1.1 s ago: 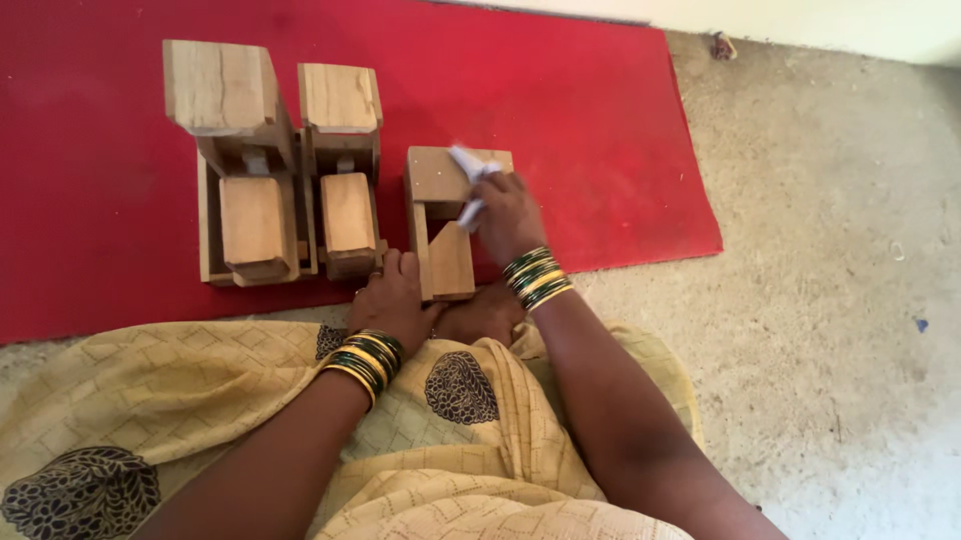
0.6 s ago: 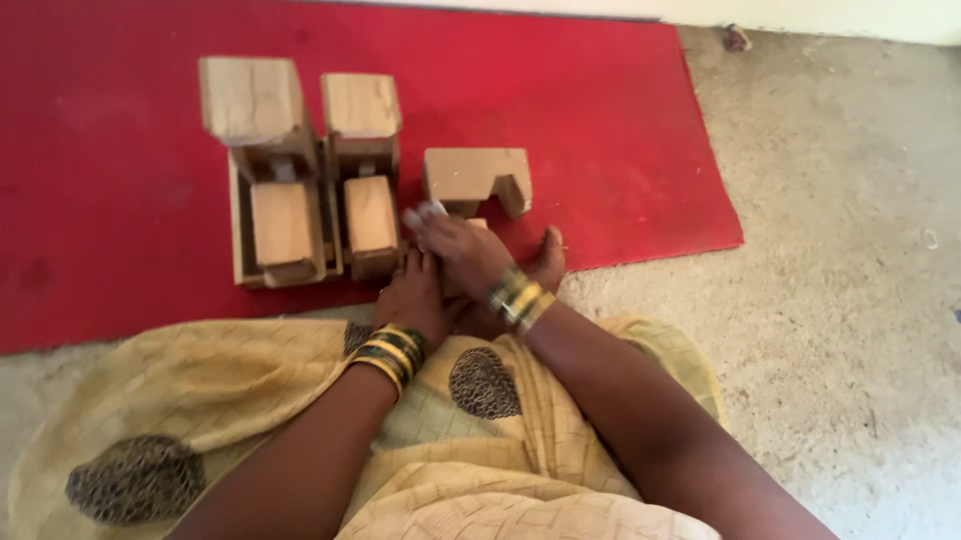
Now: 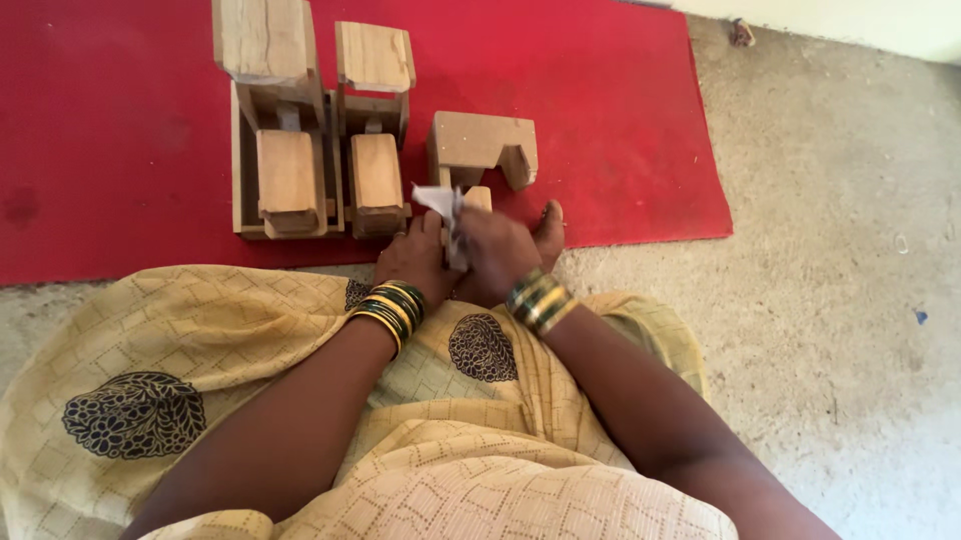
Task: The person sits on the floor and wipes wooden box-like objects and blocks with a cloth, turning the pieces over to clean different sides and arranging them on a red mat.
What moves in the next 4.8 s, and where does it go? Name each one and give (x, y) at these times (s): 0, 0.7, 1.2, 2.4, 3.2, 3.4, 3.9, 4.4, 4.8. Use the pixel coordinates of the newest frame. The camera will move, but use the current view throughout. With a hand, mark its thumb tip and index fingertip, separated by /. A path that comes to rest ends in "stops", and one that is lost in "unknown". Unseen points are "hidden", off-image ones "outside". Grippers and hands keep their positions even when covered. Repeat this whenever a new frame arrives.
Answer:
small wooden toy truck: (471, 177) (473, 180) (487, 163) (491, 182) (506, 160) (510, 162) (497, 175) (492, 166) (490, 159)
small white patterned cloth: (443, 210) (461, 216) (541, 204) (518, 172) (547, 158) (542, 206) (531, 199) (542, 172) (514, 142)
left hand: (461, 269)/(436, 228) (467, 266)/(433, 232) (465, 212)/(460, 203) (465, 194)/(486, 217) (479, 246)/(473, 186) (473, 246)/(486, 182) (487, 262)/(464, 162) (484, 259)/(456, 174) (487, 248)/(460, 170)
right hand: (465, 236)/(460, 231) (470, 235)/(470, 221) (547, 194)/(540, 189) (524, 167)/(512, 146) (542, 165)/(529, 151) (563, 155)/(541, 145) (537, 162)/(514, 151) (539, 193)/(552, 148) (531, 151)/(527, 122)

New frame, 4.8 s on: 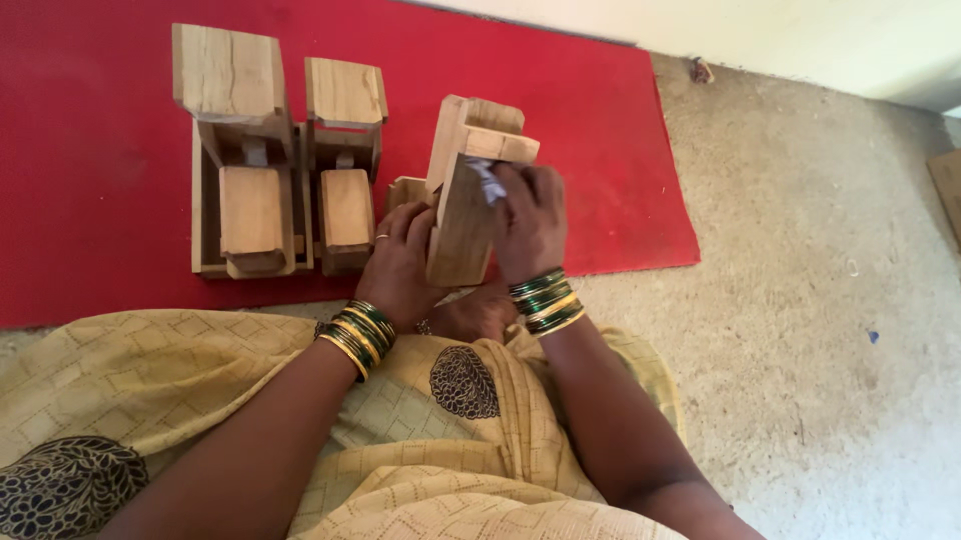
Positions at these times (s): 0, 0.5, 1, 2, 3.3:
small wooden toy truck: (463, 195) (468, 190) (470, 195) (493, 222) (596, 177)
small white patterned cloth: (486, 180) (453, 280) (504, 254) (610, 219) (622, 196)
left hand: (460, 283)/(433, 206) (457, 273)/(432, 200) (466, 279)/(431, 215) (467, 286)/(465, 257) (388, 215)/(365, 163)
right hand: (504, 189)/(500, 161) (452, 299)/(457, 264) (502, 256)/(508, 242) (631, 194)/(622, 202) (591, 219)/(619, 186)

